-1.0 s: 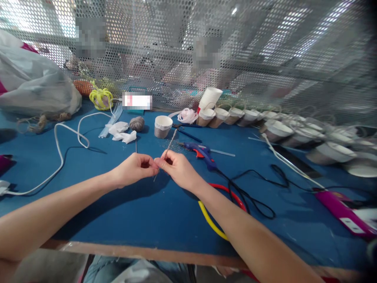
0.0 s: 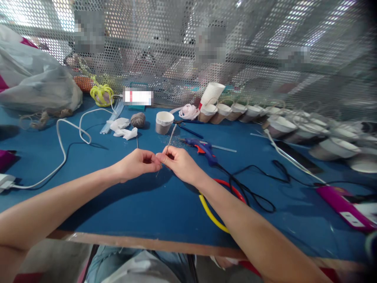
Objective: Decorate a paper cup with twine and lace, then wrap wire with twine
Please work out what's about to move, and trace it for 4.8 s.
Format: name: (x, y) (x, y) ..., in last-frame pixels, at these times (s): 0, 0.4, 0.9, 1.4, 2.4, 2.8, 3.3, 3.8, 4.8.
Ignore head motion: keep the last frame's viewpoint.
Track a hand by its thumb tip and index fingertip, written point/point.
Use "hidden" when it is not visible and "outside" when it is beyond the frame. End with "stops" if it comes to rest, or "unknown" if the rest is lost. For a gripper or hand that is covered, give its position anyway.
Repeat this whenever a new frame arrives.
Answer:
right hand: (154, 154)/(163, 162) (157, 152)/(160, 158) (157, 152)/(164, 161) (155, 154)/(158, 161) (156, 161)/(158, 162) (155, 163)/(160, 165) (157, 161)/(162, 165) (157, 157)/(162, 163) (156, 156)/(162, 162)

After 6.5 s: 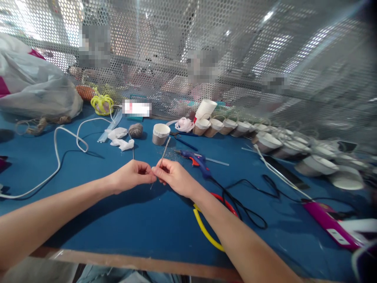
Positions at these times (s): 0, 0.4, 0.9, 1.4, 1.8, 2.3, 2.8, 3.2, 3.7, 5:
thin twine-wrapped wire: (160, 163) (162, 163) (160, 163) (163, 165) (162, 163) (160, 160) (164, 157) (168, 162) stops
pale pink lace ribbon roll: (184, 125) (184, 125) (180, 123) (150, 90) (29, 146) (40, 146) stops
right hand: (150, 167)/(156, 174) (150, 169)/(156, 176) (178, 118)/(180, 115) (150, 94)/(151, 85) (22, 152)/(22, 151) (192, 147)/(193, 151) (157, 168)/(160, 169) (159, 172)/(162, 176) (157, 172)/(161, 176) (155, 173)/(159, 177)

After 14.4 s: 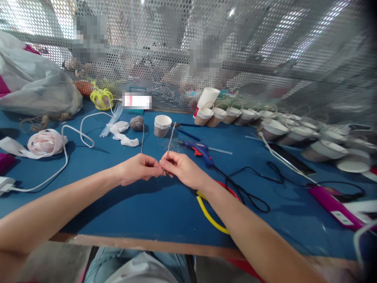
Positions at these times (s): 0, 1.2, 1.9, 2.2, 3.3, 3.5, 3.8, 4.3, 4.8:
thin twine-wrapped wire: (168, 149) (168, 149) (150, 142) (146, 141) (141, 140) (141, 139) (142, 136) (141, 133) (140, 132)
blue hot glue gun: (200, 149) (200, 149) (200, 149) (200, 149) (199, 149) (200, 149) (203, 136) (196, 154) (192, 153)
left hand: (166, 172)/(162, 176) (166, 173)/(160, 176) (162, 155)/(159, 160) (162, 155)/(158, 160) (153, 146)/(153, 151) (154, 145)/(152, 151) (155, 143)/(153, 150) stops
right hand: (158, 162)/(163, 167) (157, 159)/(164, 167) (161, 160)/(163, 163) (159, 159)/(162, 163) (201, 157)/(203, 154) (201, 157)/(204, 156) (202, 150)/(202, 146) (186, 166)/(184, 168) (183, 166)/(184, 170)

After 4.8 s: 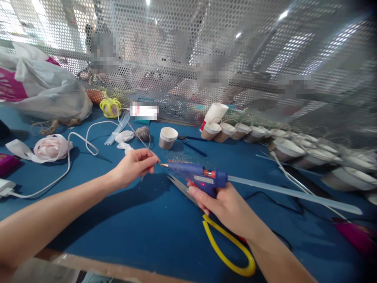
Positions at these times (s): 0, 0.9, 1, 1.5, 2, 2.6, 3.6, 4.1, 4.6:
thin twine-wrapped wire: (145, 145) (145, 147) (145, 147) (146, 147) (145, 147) (146, 148) (171, 179) (181, 186) (183, 177)
blue hot glue gun: (199, 174) (200, 176) (201, 176) (201, 175) (203, 175) (218, 154) (209, 171) stops
left hand: (161, 158)/(156, 165) (160, 157)/(155, 163) (159, 157)/(155, 163) (161, 157)/(156, 162) (161, 156)/(156, 162) (161, 159)/(157, 166) (174, 206)/(168, 215) (177, 217)/(174, 227) (168, 199)/(172, 200)
right hand: (188, 187)/(188, 190) (189, 189)/(189, 191) (189, 188)/(189, 191) (189, 188)/(190, 191) (190, 187)/(190, 191) (209, 161)/(210, 167) (168, 191)/(167, 186) (175, 211)/(172, 207) (173, 192)/(175, 195)

